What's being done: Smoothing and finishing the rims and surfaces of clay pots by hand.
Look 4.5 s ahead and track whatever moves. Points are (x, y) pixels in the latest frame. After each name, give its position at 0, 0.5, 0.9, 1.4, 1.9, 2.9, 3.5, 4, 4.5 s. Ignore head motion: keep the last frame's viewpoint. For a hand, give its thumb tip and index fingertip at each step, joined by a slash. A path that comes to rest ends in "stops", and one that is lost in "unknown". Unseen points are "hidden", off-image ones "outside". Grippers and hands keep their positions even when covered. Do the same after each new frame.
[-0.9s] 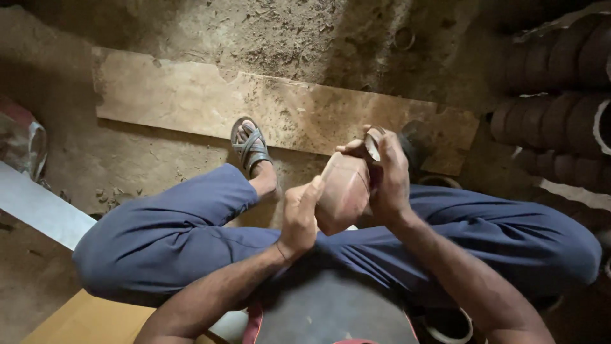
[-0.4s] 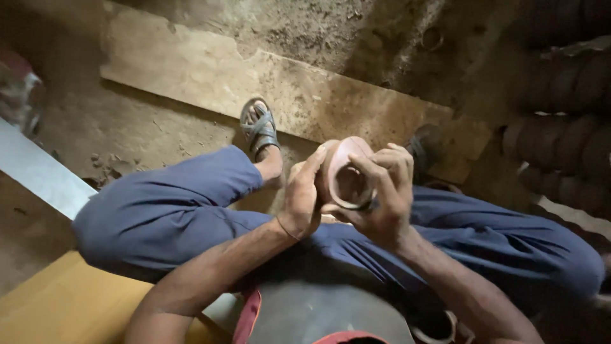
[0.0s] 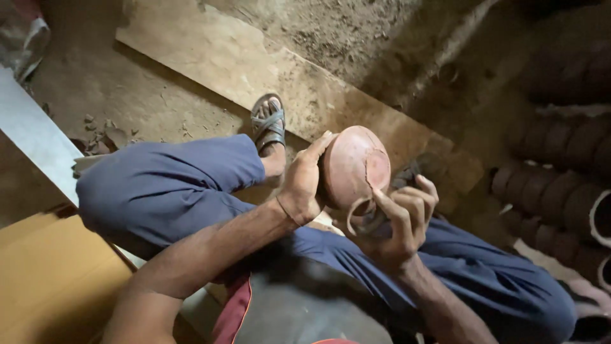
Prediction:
small reddish clay pot: (355, 168) (351, 166) (351, 173) (352, 181) (371, 206) (365, 200) (365, 194) stops
ring-shaped scraping tool: (366, 218) (359, 217) (387, 195) (387, 217) (382, 162) (381, 196) (386, 213) (385, 224) (386, 214)
left hand: (325, 134)/(348, 137) (322, 131)/(349, 137) (327, 163)/(335, 146) (345, 170)/(343, 174) (365, 209)/(348, 212) (361, 174)/(358, 193) (361, 169)/(356, 188) (353, 162)/(350, 184) (354, 161)/(358, 184)
right hand: (340, 209)/(375, 192) (346, 204)/(370, 188) (366, 200)/(400, 164) (371, 218)/(388, 181) (402, 162)/(380, 159) (354, 202)/(385, 171) (362, 217)/(387, 188) (358, 221)/(387, 193) (352, 208)/(390, 183)

